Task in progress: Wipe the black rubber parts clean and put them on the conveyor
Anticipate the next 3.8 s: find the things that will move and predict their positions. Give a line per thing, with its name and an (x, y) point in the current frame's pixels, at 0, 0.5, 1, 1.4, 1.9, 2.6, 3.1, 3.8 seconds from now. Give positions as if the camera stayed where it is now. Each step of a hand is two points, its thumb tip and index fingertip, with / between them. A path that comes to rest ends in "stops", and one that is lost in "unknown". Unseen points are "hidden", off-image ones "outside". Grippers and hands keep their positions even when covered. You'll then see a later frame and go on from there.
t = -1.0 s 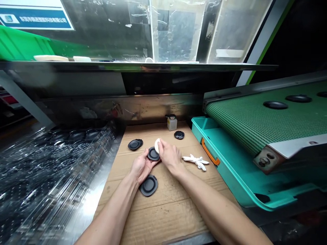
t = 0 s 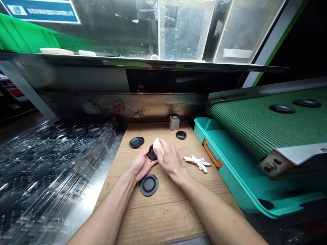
white half-round sponge pad: (157, 146) (160, 148) (157, 151) (157, 156) (164, 146) (164, 152) (168, 151) (164, 153)
round black rubber part: (152, 152) (150, 152) (151, 152) (151, 153) (148, 151) (147, 148) (158, 154) (143, 182)
left hand: (151, 148)/(157, 145) (147, 146)/(154, 144) (149, 147)/(157, 145) (150, 148)/(157, 146) (143, 147)/(154, 145) (155, 148)/(151, 144) (171, 162)/(160, 145) (141, 169)/(140, 176)
right hand: (156, 152)/(159, 141) (161, 150)/(161, 141) (157, 153)/(154, 147) (161, 152)/(158, 148) (166, 144)/(166, 142) (164, 151)/(165, 149) stops

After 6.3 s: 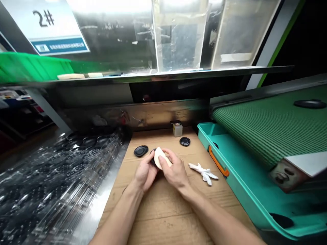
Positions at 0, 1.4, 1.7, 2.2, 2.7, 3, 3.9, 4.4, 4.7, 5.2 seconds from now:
white half-round sponge pad: (160, 157) (165, 154) (159, 166) (168, 168) (162, 151) (163, 149) (164, 151) (162, 168) (165, 163) (167, 164)
right hand: (164, 156)/(163, 148) (167, 153)/(166, 147) (160, 162)/(158, 159) (165, 163)/(162, 162) (165, 154)/(164, 148) (163, 155)/(163, 149) (165, 154)/(166, 149) (161, 163)/(160, 163) (166, 160)/(163, 159) (167, 159)/(164, 158)

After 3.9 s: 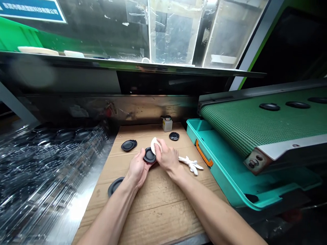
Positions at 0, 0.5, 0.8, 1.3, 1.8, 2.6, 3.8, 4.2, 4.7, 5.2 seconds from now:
white half-round sponge pad: (154, 145) (152, 162) (155, 157) (156, 158) (157, 166) (150, 152) (172, 148) stops
round black rubber part: (150, 155) (150, 152) (150, 156) (150, 154) (150, 153) (147, 155) (146, 153) (143, 149) (147, 155) (139, 151)
white cloth glove: (192, 164) (192, 164) (192, 164) (192, 164) (192, 164) (192, 164) (164, 160) (136, 156) (148, 149) (157, 158)
left hand: (145, 149)/(152, 148) (147, 148)/(152, 149) (147, 149)/(154, 148) (146, 150)/(153, 148) (145, 148)/(153, 146) (144, 149)/(152, 145) (139, 148)/(146, 146) (138, 148)/(144, 146) (144, 148)/(151, 147) (129, 148)/(138, 144)
right hand: (156, 148)/(156, 143) (152, 156)/(150, 157) (157, 153)/(153, 153) (157, 153)/(154, 152) (157, 160)/(153, 160) (154, 150)/(152, 144) (167, 162)/(164, 159) (143, 159)/(139, 155) (150, 155)/(147, 151) (157, 152)/(160, 159)

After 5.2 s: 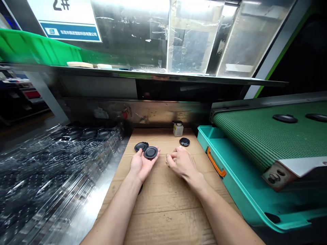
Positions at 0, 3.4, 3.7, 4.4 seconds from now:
round black rubber part: (141, 146) outside outside outside
round black rubber part: (151, 152) outside outside outside
white cloth glove: (168, 161) (178, 172) stops
left hand: (142, 149)/(150, 146) outside outside outside

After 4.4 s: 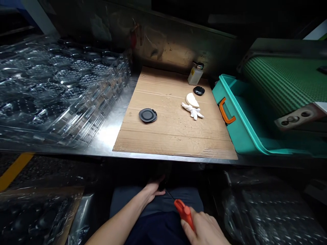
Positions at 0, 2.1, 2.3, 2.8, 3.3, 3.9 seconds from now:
round black rubber part: (162, 184) hidden outside (12, 36) (37, 39) (72, 36)
round black rubber part: (162, 183) hidden outside (11, 32) (36, 35) (71, 33)
right hand: (187, 221)/(188, 217) (199, 114)/(197, 112) (195, 89)/(192, 93) (184, 103)/(183, 101) (185, 101)/(183, 100) (186, 100)/(183, 100)

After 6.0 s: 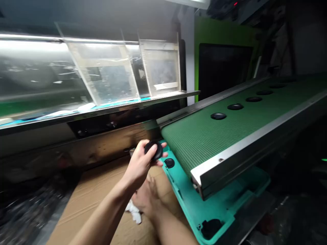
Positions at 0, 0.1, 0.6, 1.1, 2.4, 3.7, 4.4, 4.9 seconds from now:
white half-round sponge pad: hidden hidden (96, 216) (103, 201) (117, 214) (106, 218) (111, 195) (113, 208)
round black rubber part: (154, 150) (125, 184) (95, 214) (99, 211) (109, 214) (103, 211) (106, 210) (104, 212)
left hand: (160, 146)/(156, 142) (130, 178)/(127, 167) (93, 207)/(108, 196) (95, 207)/(109, 195) (105, 206)/(115, 201) (99, 207)/(109, 196) (103, 204)/(113, 196) (101, 204)/(110, 197)
right hand: (133, 192)/(133, 183) (134, 192)/(134, 187) (93, 228)/(97, 209) (99, 220)/(101, 207) (116, 209)/(114, 209) (106, 212)/(111, 207) (111, 199)/(117, 195) (112, 205)/(118, 200)

